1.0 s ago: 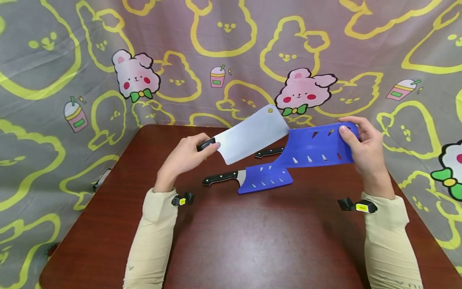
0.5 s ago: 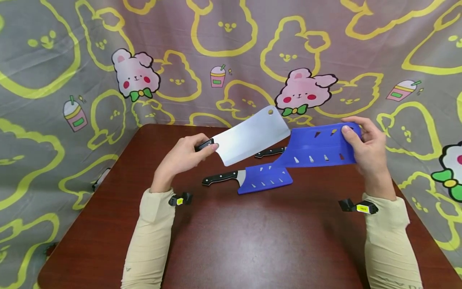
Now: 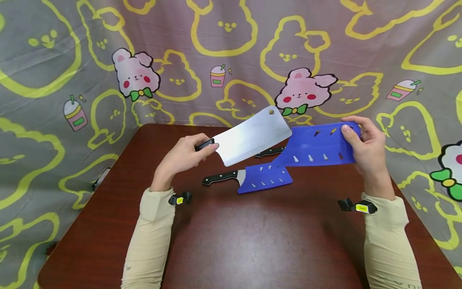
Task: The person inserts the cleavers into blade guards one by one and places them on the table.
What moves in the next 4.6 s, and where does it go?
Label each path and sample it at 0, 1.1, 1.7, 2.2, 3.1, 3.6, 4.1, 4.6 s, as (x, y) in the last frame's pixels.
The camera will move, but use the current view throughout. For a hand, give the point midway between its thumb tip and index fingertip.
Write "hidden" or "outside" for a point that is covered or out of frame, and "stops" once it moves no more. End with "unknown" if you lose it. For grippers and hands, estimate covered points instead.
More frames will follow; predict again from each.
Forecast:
large steel cleaver with black handle: (243, 137) (239, 136) (239, 146) (242, 166) (247, 166) (248, 166) (265, 168) (264, 168)
large blue plastic blade guard: (321, 145) (316, 144) (318, 147) (317, 154) (309, 155) (310, 156) (281, 166) (280, 166)
left hand: (214, 149) (210, 148) (213, 156) (218, 165) (224, 166) (224, 168) (239, 170) (241, 171)
right hand: (344, 123) (340, 123) (344, 121) (341, 125) (332, 127) (331, 130) (304, 139) (297, 142)

